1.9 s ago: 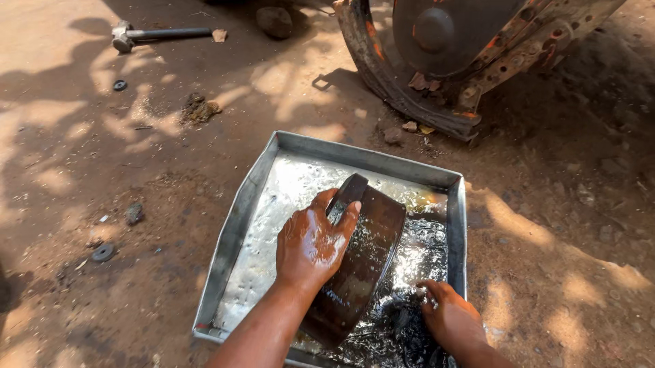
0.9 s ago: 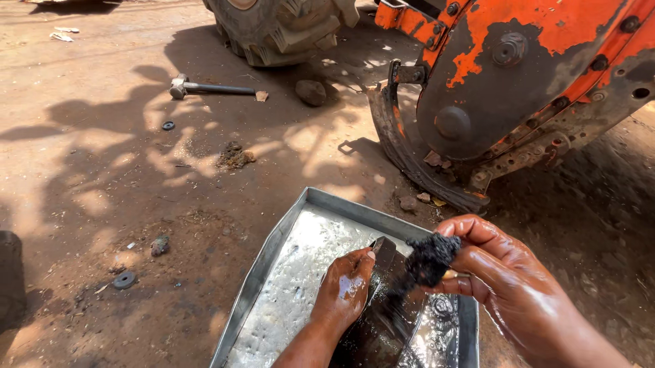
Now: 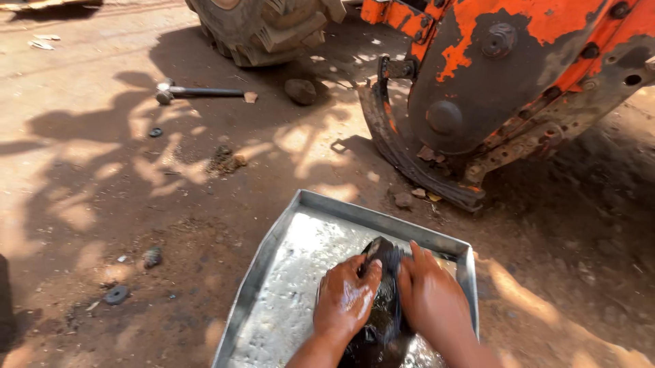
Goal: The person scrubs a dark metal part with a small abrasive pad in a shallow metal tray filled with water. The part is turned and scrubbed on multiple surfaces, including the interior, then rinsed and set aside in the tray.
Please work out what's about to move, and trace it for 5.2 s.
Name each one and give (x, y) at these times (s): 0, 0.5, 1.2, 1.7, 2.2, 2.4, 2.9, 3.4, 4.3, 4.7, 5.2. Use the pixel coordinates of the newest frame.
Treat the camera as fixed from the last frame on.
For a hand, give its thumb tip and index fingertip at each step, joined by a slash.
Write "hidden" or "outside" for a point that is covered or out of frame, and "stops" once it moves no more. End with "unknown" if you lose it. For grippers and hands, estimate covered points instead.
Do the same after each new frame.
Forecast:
small black abrasive pad: (405, 268) (397, 247) (400, 272) (391, 255) (402, 259) (405, 257) (411, 260) (411, 264) (392, 266) (404, 268) (402, 259)
left hand: (372, 259)/(354, 256) (368, 254)/(362, 256) (366, 248)/(362, 250) (364, 256)/(357, 256) (357, 265)/(355, 257) (355, 264)/(349, 258) (359, 259)/(351, 258) (359, 262)/(353, 262) (367, 259)/(360, 265) (367, 268)/(362, 264) (369, 260)/(362, 259)
right hand: (394, 270)/(399, 263) (401, 258)/(404, 251) (370, 309)/(401, 271) (378, 289)/(405, 254) (398, 262)/(410, 250) (402, 280)/(415, 256) (394, 281)/(414, 258) (392, 265)/(413, 259) (367, 321)/(398, 264) (375, 323)/(413, 267) (377, 331)/(412, 265)

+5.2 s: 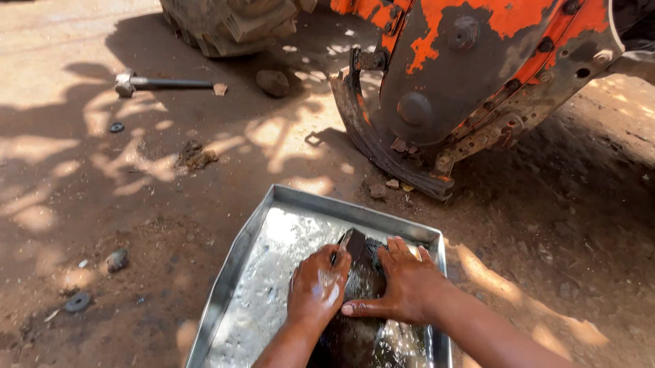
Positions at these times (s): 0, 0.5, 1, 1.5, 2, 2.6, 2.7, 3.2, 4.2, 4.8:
dark round metal drum: (356, 300) (356, 304) (346, 301) (347, 305) (345, 305) (353, 312) (351, 320) (344, 328) (348, 316) (355, 300)
small black abrasive pad: (379, 254) (388, 253) (391, 351) (409, 356) outside (430, 310) (383, 299) (347, 255) (365, 298) (346, 234)
left hand: (345, 256)/(339, 255) (342, 262)/(335, 257) (340, 249)/(332, 248) (343, 242)/(336, 252) (343, 243)/(333, 249) (340, 248)/(336, 256) (337, 253)/(337, 260) (332, 263)/(327, 267) (337, 254)/(330, 268) (318, 277)/(315, 302)
right hand: (354, 327)/(389, 259) (392, 260)/(394, 256) (400, 352)/(411, 335) (395, 367)/(397, 366) outside/(403, 359) (427, 278)/(418, 295) (383, 283)/(382, 286) (354, 258)/(361, 241) (364, 315)/(373, 267) (345, 241)/(334, 233)

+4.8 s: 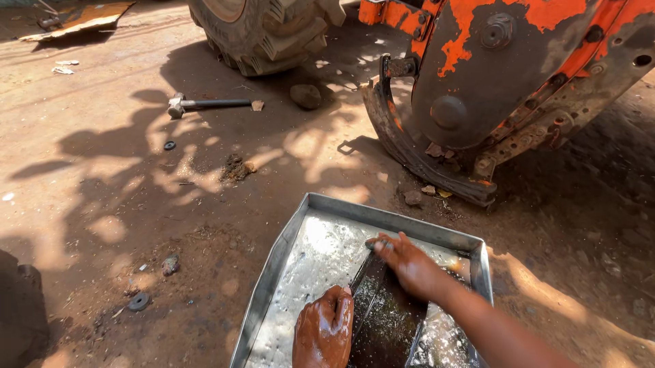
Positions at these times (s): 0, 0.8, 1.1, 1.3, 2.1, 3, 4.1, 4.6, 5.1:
dark round metal drum: (384, 312) (376, 328) (369, 325) (368, 333) (371, 327) (400, 328) (405, 322) (403, 313) (403, 323)
small black abrasive pad: (375, 245) (371, 255) (404, 261) (404, 266) (411, 272) (395, 263) (422, 259) (433, 321) outside
left hand: (346, 288)/(344, 312) (334, 297)/(335, 293) (334, 290)/(329, 322) (348, 305)/(331, 327) (363, 340)/(330, 316) (380, 247)/(347, 262) (386, 273)/(379, 293) (385, 262)/(377, 287) (392, 261)/(374, 273)
right hand: (373, 252)/(363, 244) (374, 262)/(377, 254) (409, 264)/(403, 267) (408, 262)/(411, 262) (409, 265)/(413, 262) (395, 259)/(396, 247) (419, 267)/(424, 249) outside/(395, 346) outside/(445, 362)

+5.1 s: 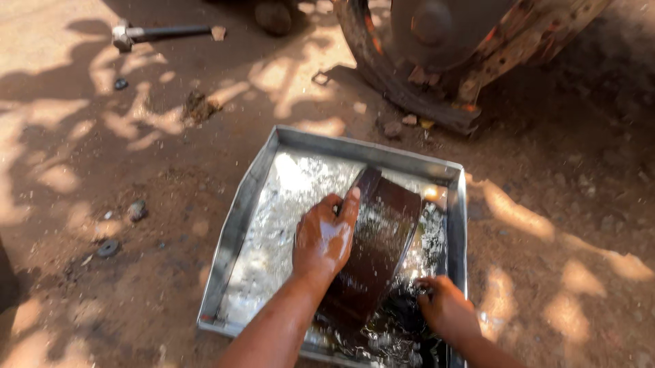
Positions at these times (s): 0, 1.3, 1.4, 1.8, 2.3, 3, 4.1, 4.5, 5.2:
dark round metal drum: (368, 250) (364, 246) (363, 244) (371, 247) (372, 243) (364, 244) (380, 233) (380, 238) (373, 246)
small black abrasive pad: (411, 302) (405, 340) (405, 322) (434, 292) (374, 183) (368, 188) (375, 173) (375, 173) (391, 184)
left hand: (355, 191)/(340, 206) (356, 186)/(345, 209) (356, 185)/(346, 207) (358, 183)/(348, 202) (341, 189)/(340, 197) (336, 190)/(340, 201) (343, 194)/(343, 210) (340, 207)/(339, 216) (339, 202)/(340, 217)
right hand: (409, 300)/(414, 284) (404, 329)/(398, 323) (414, 307)/(402, 302) (445, 260)/(425, 267) (370, 132)/(372, 167) (371, 203)/(377, 178) (385, 175)/(375, 168) (384, 182)/(380, 168) (389, 191)/(397, 186)

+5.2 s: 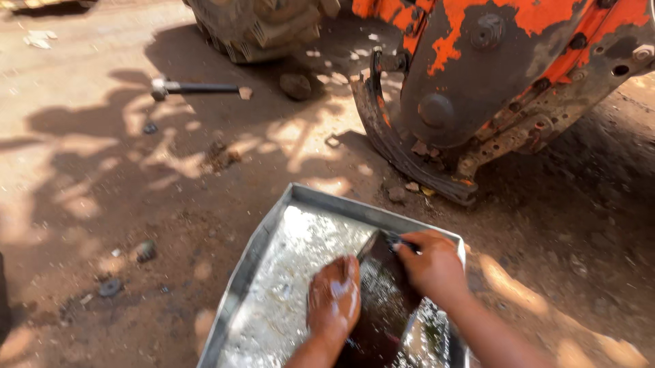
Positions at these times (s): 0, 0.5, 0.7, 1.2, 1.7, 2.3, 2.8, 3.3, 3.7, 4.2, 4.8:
dark round metal drum: (382, 302) (382, 297) (380, 293) (379, 293) (382, 300) (378, 305) (380, 306) (377, 302) (384, 296) (385, 288) (375, 296)
small black abrasive pad: (401, 243) (401, 246) (405, 260) (402, 270) (399, 337) outside outside (415, 359) (477, 309) (442, 287) (372, 247)
left hand: (353, 256)/(351, 270) (355, 260)/(353, 267) (355, 261)/(352, 271) (348, 258)/(348, 274) (355, 254)/(348, 260) (362, 247)/(356, 264) (363, 247)/(356, 267) (360, 249)/(354, 267) (362, 250)/(358, 275) (363, 251)/(356, 277) (392, 267)/(380, 276)
right hand: (399, 250)/(406, 245) (401, 250)/(406, 245) (398, 255)/(402, 249) (394, 273)/(397, 269) (409, 345)/(412, 336) outside outside/(411, 366) outside/(425, 356) (493, 282)/(473, 280) (439, 244)/(432, 258) (363, 211)/(366, 235)

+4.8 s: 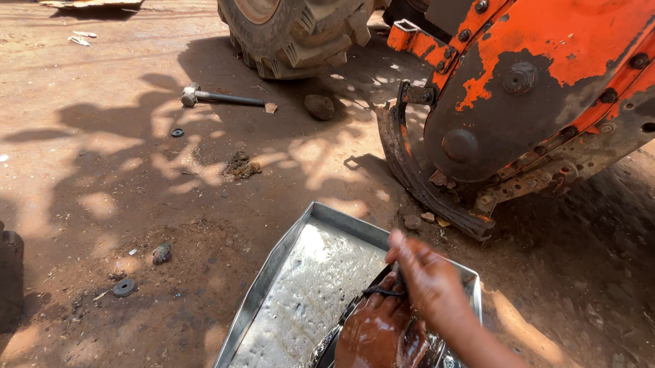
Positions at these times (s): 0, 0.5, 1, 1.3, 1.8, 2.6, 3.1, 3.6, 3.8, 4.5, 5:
dark round metal drum: (399, 329) (412, 334) (413, 327) (407, 326) (394, 328) (385, 318) (411, 329) (381, 309) (395, 322) (400, 320) (403, 332)
small black abrasive pad: (401, 278) (406, 265) (414, 265) (410, 340) (431, 297) (408, 276) (483, 334) (404, 308) (430, 321) (411, 272) (427, 294)
left hand: (420, 301)/(406, 308) (389, 285)/(387, 284) (385, 296)/(375, 297) (382, 300)/(373, 316) (397, 292)/(368, 281) (401, 321)/(370, 310) (462, 347)/(434, 305) (364, 324)/(338, 290) (379, 340)/(346, 305) (384, 287)/(364, 275) (397, 281)/(382, 274)
right hand: (396, 241)/(394, 265) (410, 264)/(403, 257) (423, 273)/(418, 264) (404, 363)/(404, 344) (429, 304)/(438, 299) (410, 285)/(409, 272) (478, 326)/(478, 319) (405, 316)/(413, 304) (424, 324)/(423, 305) (411, 289)/(411, 271) (424, 314)/(422, 289)

